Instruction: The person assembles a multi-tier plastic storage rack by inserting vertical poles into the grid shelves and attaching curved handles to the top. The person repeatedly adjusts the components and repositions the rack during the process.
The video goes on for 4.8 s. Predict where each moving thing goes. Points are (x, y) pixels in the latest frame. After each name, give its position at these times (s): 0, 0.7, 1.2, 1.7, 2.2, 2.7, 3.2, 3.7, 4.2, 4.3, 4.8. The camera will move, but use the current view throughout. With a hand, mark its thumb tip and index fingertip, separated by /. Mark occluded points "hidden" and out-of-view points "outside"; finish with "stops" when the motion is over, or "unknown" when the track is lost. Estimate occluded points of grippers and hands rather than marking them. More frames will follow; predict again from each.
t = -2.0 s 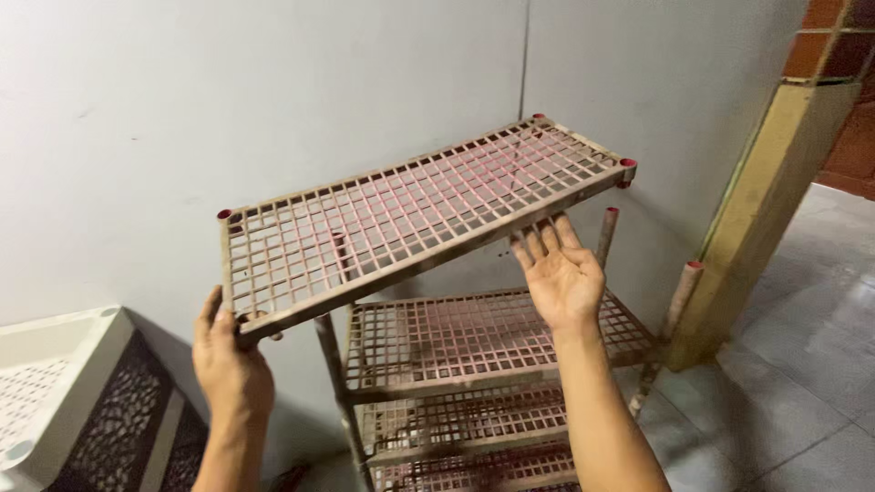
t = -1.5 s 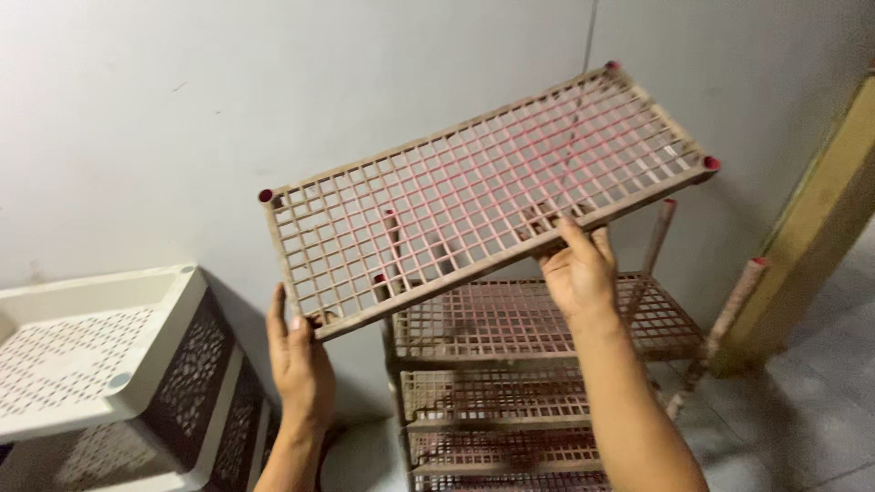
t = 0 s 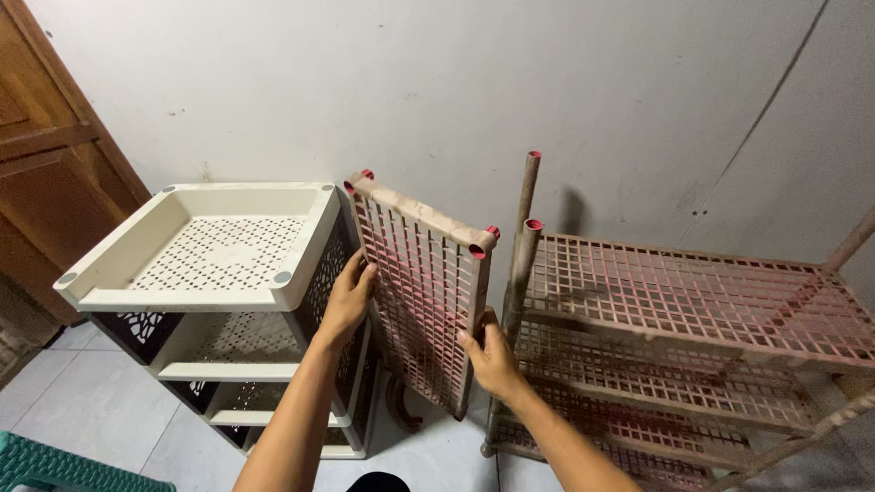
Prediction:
dusty pink plastic grid shelf: (421, 301) (426, 325) (440, 324) stops
left hand: (371, 267)/(370, 249) (384, 309)/(379, 304) (403, 312)/(398, 306) (408, 310)/(404, 304) (409, 305)/(404, 302) (408, 314)/(392, 302) (429, 297)/(427, 288) (519, 303)/(517, 282) (521, 312)/(515, 290) stops
right hand: (459, 333)/(463, 325) (467, 325)/(476, 316) (468, 334)/(493, 315) (464, 338)/(488, 324) (463, 336)/(486, 320) (458, 344)/(482, 320) (461, 356)/(454, 342) (547, 295)/(546, 277) (518, 296)/(525, 301) (519, 296)/(526, 297) (513, 292)/(527, 294)

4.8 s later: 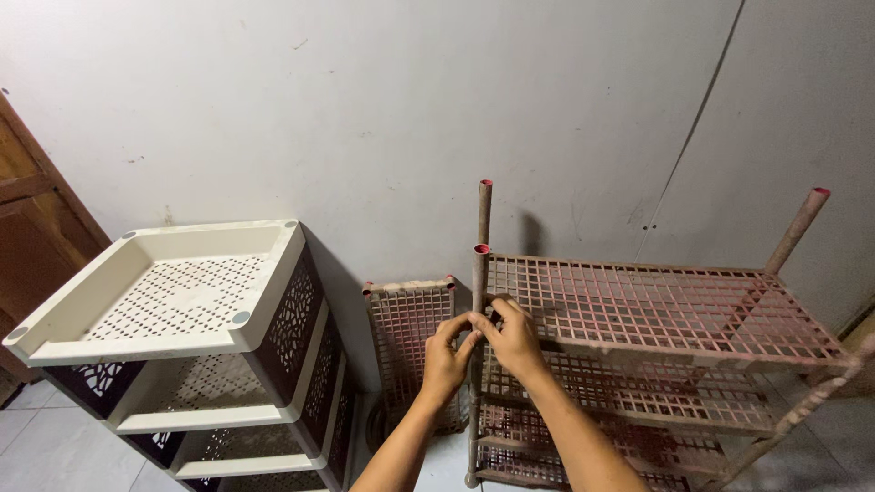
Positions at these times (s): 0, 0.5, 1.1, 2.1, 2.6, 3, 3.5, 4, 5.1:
right hand: (471, 315)/(487, 317) (471, 316)/(476, 310) (462, 296)/(468, 295) (459, 271)/(467, 298) (456, 280)/(473, 297) (459, 267)/(465, 294) (464, 268)/(468, 297) (462, 267)/(466, 295) (456, 263)/(469, 286)

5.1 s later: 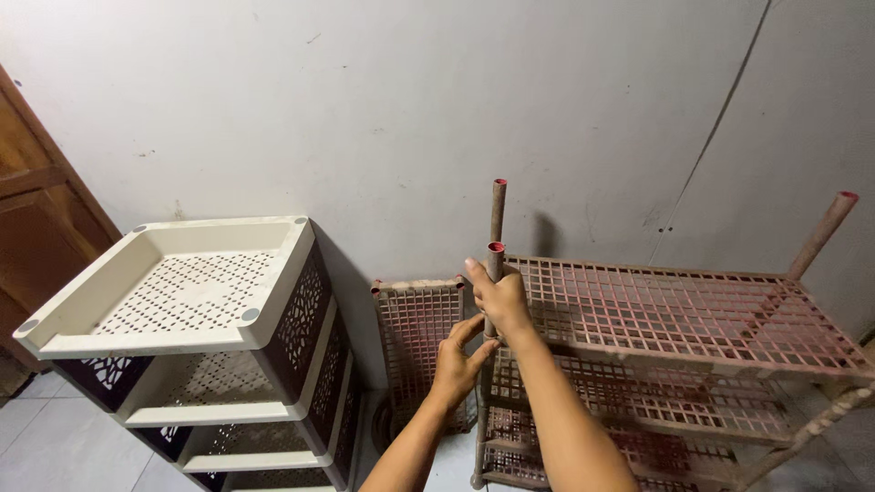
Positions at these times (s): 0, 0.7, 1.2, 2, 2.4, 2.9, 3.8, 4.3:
dusty red-tipped plastic pole: (494, 290) (494, 290) (491, 291) (499, 287) (517, 270) (569, 298) (552, 288) (552, 288)
left hand: (495, 343)/(485, 315) (495, 346)/(484, 316) (492, 348)/(486, 321) (491, 346)/(482, 316) (494, 350)/(487, 315) (487, 344)/(491, 318) (492, 284)/(484, 270) (495, 276)/(487, 255)
right hand: (469, 262)/(481, 286) (468, 270)/(485, 288) (469, 258)/(471, 286) (474, 259)/(484, 279) (504, 233)/(507, 247) (546, 284)/(561, 277) (575, 257)/(581, 262) (503, 223)/(512, 210)

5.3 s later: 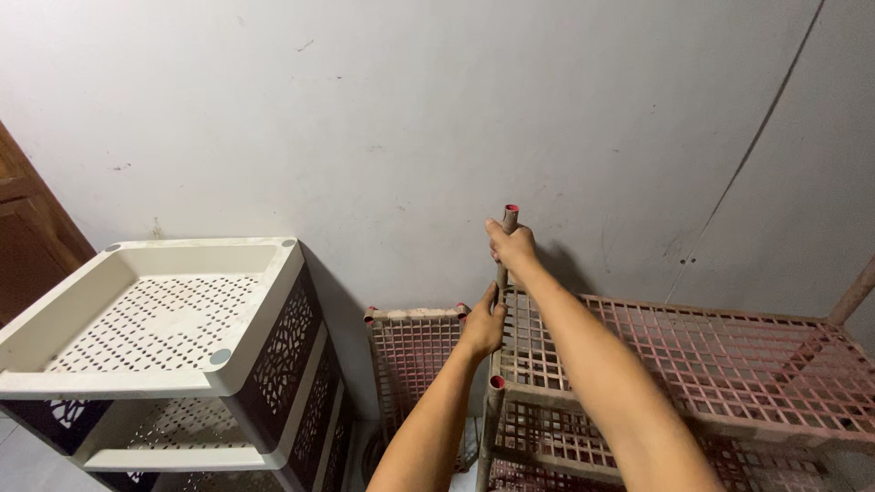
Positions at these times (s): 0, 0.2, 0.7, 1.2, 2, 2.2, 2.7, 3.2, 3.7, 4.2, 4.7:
dusty red-tipped plastic pole: (506, 247) (506, 248) (509, 245) (512, 243) (506, 244) (515, 241) (532, 245) (458, 326) (412, 410) outside outside
left hand: (501, 304)/(492, 283) (502, 300)/(496, 284) (503, 304)/(493, 282) (502, 304)/(493, 283) (503, 304)/(493, 281) (503, 303)/(493, 281) (504, 300)/(493, 279) (443, 390)/(452, 378) (418, 469)/(421, 459) outside outside
right hand: (489, 221)/(490, 234) (494, 216)/(498, 236) (494, 216)/(501, 235) (494, 215)/(504, 233) (494, 221)/(499, 230) (501, 215)/(503, 224) (525, 231)/(528, 217) (447, 314)/(455, 287) (414, 448)/(423, 426) outside outside

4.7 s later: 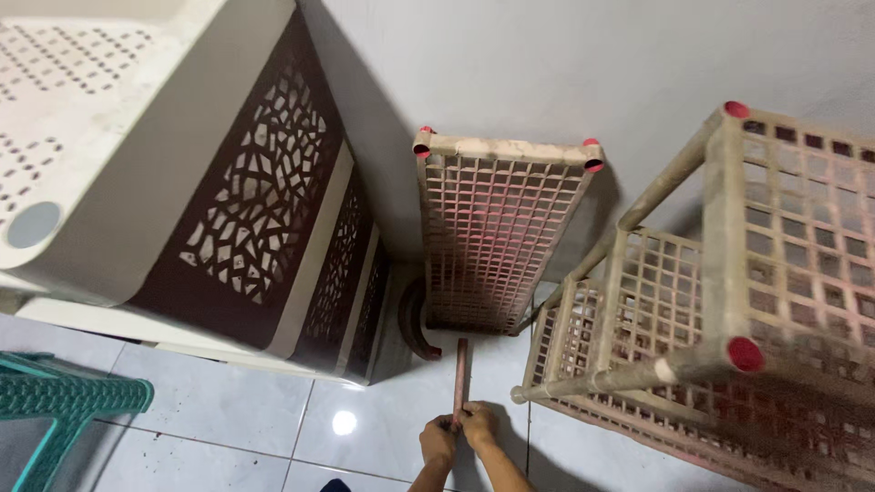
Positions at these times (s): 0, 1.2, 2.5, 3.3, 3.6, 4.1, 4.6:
dusty red-tipped plastic pole: outside outside outside (718, 314) (499, 317) (479, 353) (469, 382)
left hand: (459, 417)/(455, 416) (447, 406)/(438, 400) outside outside (513, 429)/(504, 405) (479, 394)/(473, 383) (468, 412)/(463, 400)
right hand: (450, 404)/(451, 402) (446, 405)/(459, 379) outside outside (521, 473)/(529, 435) (479, 406)/(480, 392) (469, 415)/(473, 409)

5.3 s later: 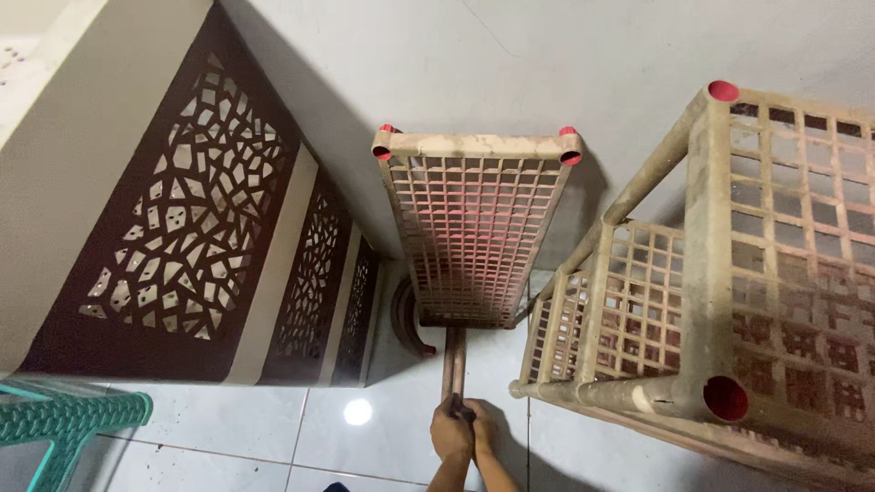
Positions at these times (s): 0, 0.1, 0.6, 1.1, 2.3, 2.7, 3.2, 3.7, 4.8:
dusty red-tipped plastic pole: (459, 369) (459, 368) (459, 368) (461, 370) (403, 374) (399, 364) (384, 365) (389, 367) (382, 381)
dusty red-tipped plastic pole: (448, 369) (448, 368) (448, 367) (452, 370) (392, 376) (389, 365) (376, 368) (379, 368) (371, 383)
left hand: (456, 406)/(453, 393) (456, 407)/(452, 394) (457, 407)/(456, 394) (458, 398)/(452, 392) (399, 402)/(389, 394) (400, 401)/(384, 392) (387, 404)/(376, 394) (390, 399)/(374, 392) (388, 426)/(384, 418)
right hand: (467, 403)/(456, 393) (467, 403)/(456, 394) (458, 400)/(456, 390) (466, 392)/(455, 382) (406, 406)/(404, 391) (410, 404)/(400, 391) (391, 424)/(389, 402) (406, 421)/(404, 402) (427, 426)/(425, 419)

